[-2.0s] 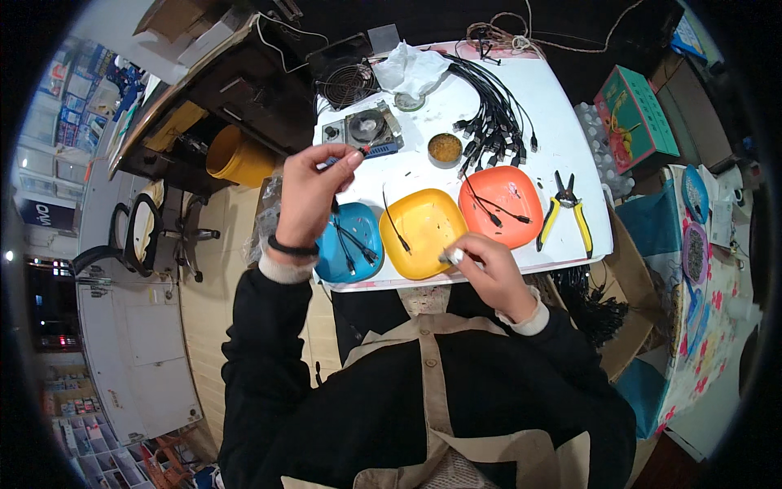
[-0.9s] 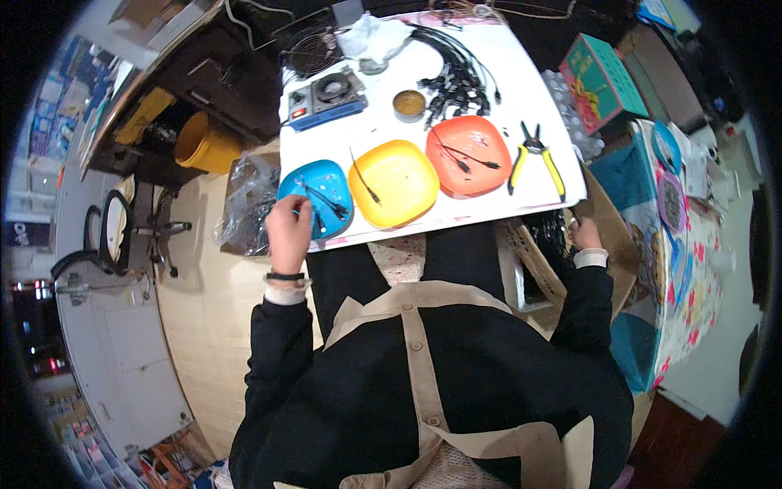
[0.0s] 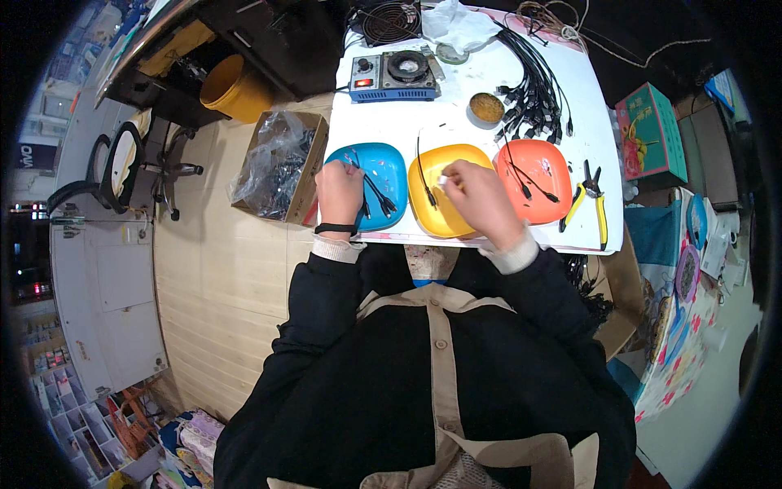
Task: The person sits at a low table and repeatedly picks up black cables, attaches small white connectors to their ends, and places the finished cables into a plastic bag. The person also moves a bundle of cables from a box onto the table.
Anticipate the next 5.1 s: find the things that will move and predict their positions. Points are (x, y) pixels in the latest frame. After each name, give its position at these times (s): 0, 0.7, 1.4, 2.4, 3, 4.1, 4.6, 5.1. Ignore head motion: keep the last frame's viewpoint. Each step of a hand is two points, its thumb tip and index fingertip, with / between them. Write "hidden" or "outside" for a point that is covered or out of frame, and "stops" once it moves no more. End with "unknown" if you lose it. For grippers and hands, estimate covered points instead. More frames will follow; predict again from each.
short black cable: (364, 200) (408, 212) (431, 298) (416, 303) (445, 278) (475, 264) (464, 222) (456, 265)
short black cable: (423, 175) (465, 176) (504, 247) (440, 217) (447, 232) (470, 244) (456, 214) (454, 244)
short black cable: (516, 174) (516, 174) (516, 174) (516, 174) (516, 174) (516, 174) (508, 151) (463, 247)
left hand: (362, 169)/(351, 175) (411, 203)/(420, 197) (429, 254)/(440, 254) (410, 223)/(417, 211) (441, 233)/(445, 224) (462, 252)/(474, 248) (451, 218)/(461, 220) (465, 202)/(478, 192)
right hand: (449, 180)/(452, 177) (447, 192)/(436, 189) (451, 244)/(445, 230) (464, 247)/(447, 241) (477, 246)/(480, 229) (483, 230)/(468, 226) (515, 161)/(519, 160) (481, 234)/(488, 229)

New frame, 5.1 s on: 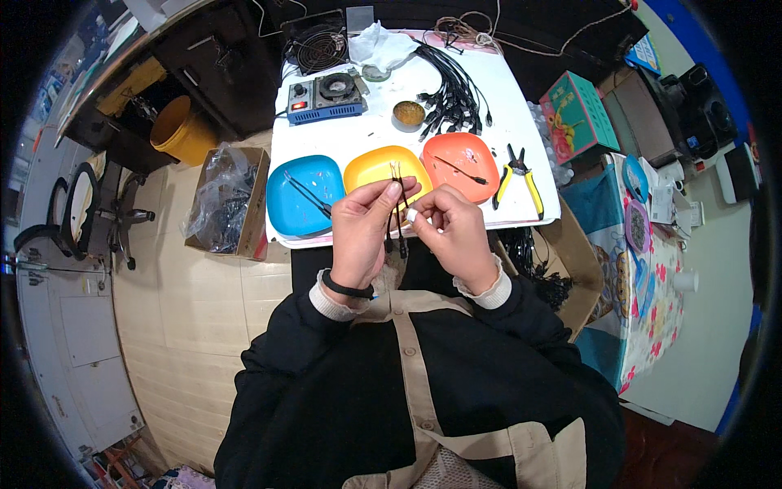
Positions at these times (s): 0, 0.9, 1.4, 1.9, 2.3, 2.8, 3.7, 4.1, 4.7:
short black cable: (390, 226) (394, 281) (410, 221) (390, 199) (385, 223) (368, 168) hidden hidden hidden
short black cable: (391, 226) (394, 281) (410, 221) (391, 199) (388, 223) (371, 168) hidden hidden hidden
short black cable: (400, 226) (412, 219) (411, 222) (392, 198) (393, 224) (376, 164) hidden hidden hidden
long black USB cable: hidden hidden hidden (458, 80) (460, 93) (387, 217) (399, 277) (404, 259) (417, 285)
left hand: (394, 185)/(405, 177) (405, 222)/(419, 226) (406, 224)/(414, 227) (386, 202)/(395, 205) (391, 176)/(405, 177) (372, 109)/(388, 111) (389, 254)/(406, 249) (403, 263)/(409, 245) (411, 285)/(427, 283)
right hand: (415, 215)/(420, 209) (424, 206)/(415, 203) (422, 200)/(415, 206) (457, 90)/(464, 89) (473, 108)/(474, 118) (411, 277)/(418, 268) (416, 246)/(411, 231) (424, 252)/(427, 236) (436, 270)/(421, 254)

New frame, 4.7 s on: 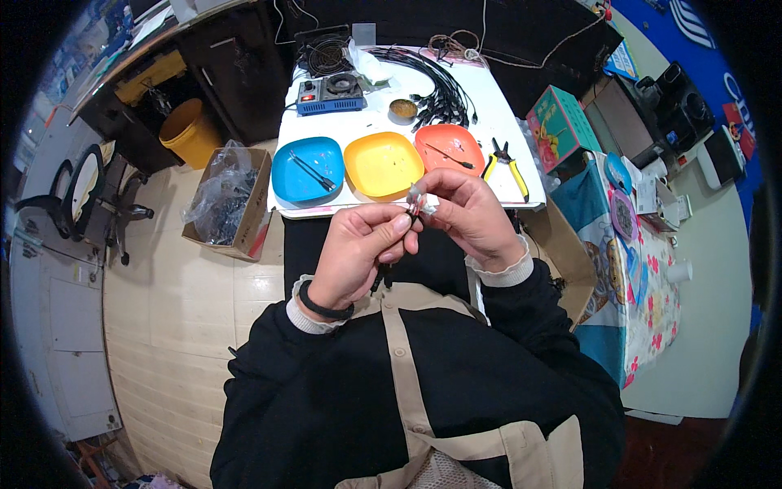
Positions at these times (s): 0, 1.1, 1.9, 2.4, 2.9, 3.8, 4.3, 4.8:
long black USB cable: (409, 220) (403, 215) (408, 249) (419, 238) (413, 246) (406, 253) (406, 258) (414, 260)
left hand: (403, 218)/(418, 220) (401, 220)/(412, 220) (403, 249)/(411, 257) (401, 252)/(410, 234) (406, 253)/(409, 243) (400, 257)/(407, 254) (401, 260)/(410, 257) (409, 263)/(418, 258)
right hand: (426, 202)/(412, 191) (418, 191)/(412, 192) (440, 248)/(433, 223) (432, 240)/(429, 235) (438, 245)/(435, 231) (434, 253)/(431, 234) (459, 222)/(458, 211) (430, 259)/(431, 247)

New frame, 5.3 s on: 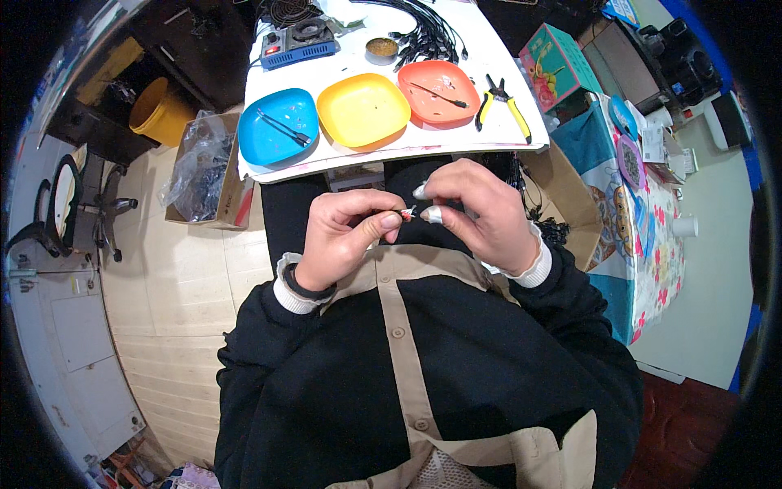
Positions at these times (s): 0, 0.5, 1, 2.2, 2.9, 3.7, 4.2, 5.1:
long black USB cable: (403, 215) (405, 215) (418, 202) (324, 122) (317, 138) (260, 145) (250, 154) (365, 91)
left hand: (399, 218)/(407, 212) (398, 217)/(404, 211) (407, 199)/(423, 195) (374, 45)/(373, 44) (373, 52)/(370, 51) (294, 37)/(296, 33) (293, 39)/(292, 40) (360, 21)/(370, 18)
right hand: (434, 209)/(429, 191) (435, 211)/(420, 208) (436, 199)/(433, 183) (421, 107)/(417, 105) (418, 112)/(413, 110) (412, 130)/(408, 125) (405, 133)/(402, 132) (357, 117)/(357, 126)

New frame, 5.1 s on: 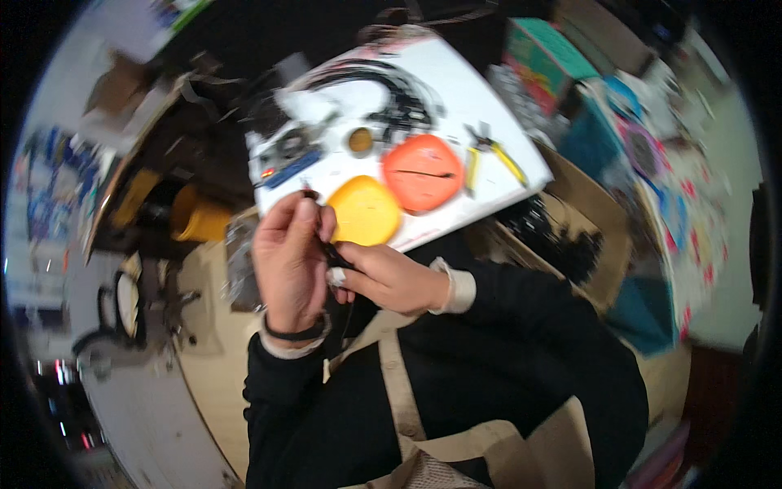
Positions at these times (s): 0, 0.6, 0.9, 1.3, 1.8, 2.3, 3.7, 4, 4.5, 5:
long black USB cable: (332, 254) (572, 214) (543, 189) hidden hidden hidden hidden hidden hidden hidden
cardboard box of cables: (560, 232) (560, 232) (560, 232) (564, 223) (550, 226) (571, 284) (565, 305) (565, 295) (526, 280) (519, 275)
bundle of black cables: hidden hidden hidden hidden hidden hidden (514, 221) (514, 221) (494, 206) (498, 210)
left hand: (298, 206)/(308, 188) (478, 271)/(485, 265) (488, 262)/(493, 258) (490, 229)/(487, 230) (467, 208)/(462, 203) (506, 256)/(514, 237) (500, 285)/(511, 260) (498, 290)/(511, 262) (495, 303)/(503, 282) (494, 303)/(497, 287)
right hand: (335, 273)/(343, 268) (594, 201)/(595, 204) (521, 196)/(520, 193) (591, 222)/(597, 210) (605, 267)/(608, 273) (607, 351)/(607, 353) (596, 371)/(598, 380) (583, 209)/(586, 204) (507, 228)/(509, 223) (500, 238)/(499, 230)

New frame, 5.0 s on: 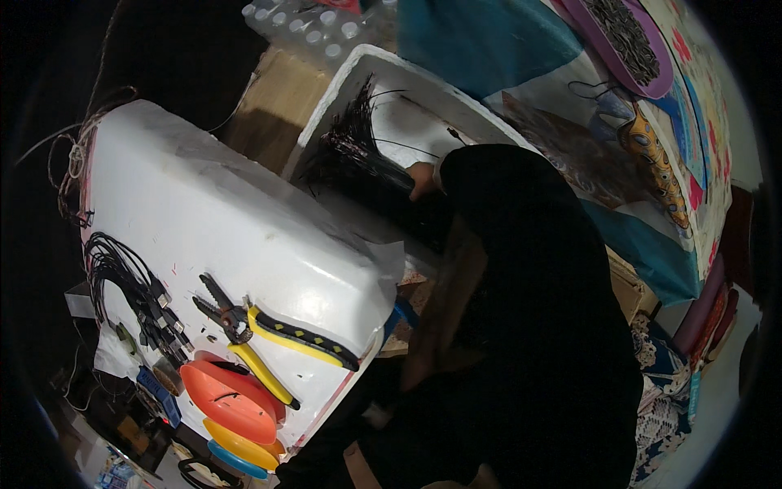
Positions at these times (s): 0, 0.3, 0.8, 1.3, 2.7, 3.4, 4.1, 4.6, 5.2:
cardboard box of cables: (455, 306) (456, 310) (485, 279) stops
bundle of black cables: (385, 169) (375, 170) (388, 166) (390, 171) (379, 181) (392, 167) (424, 152) (416, 159) (450, 104)
left hand: (443, 349)/(437, 326) (442, 347)/(433, 326) (423, 277)/(420, 268) (400, 207)/(399, 194) (407, 216)/(411, 203) (419, 214)/(409, 193) (428, 232)/(422, 212) (429, 217)/(429, 201) (422, 221)/(412, 203)
right hand: (411, 205)/(404, 189) (407, 208)/(410, 193) (413, 190)/(426, 179) (422, 202)/(421, 191) (404, 210)/(408, 191) (424, 199)/(415, 187) (458, 191)/(439, 165) (459, 192)/(444, 163) (489, 179)/(447, 160)

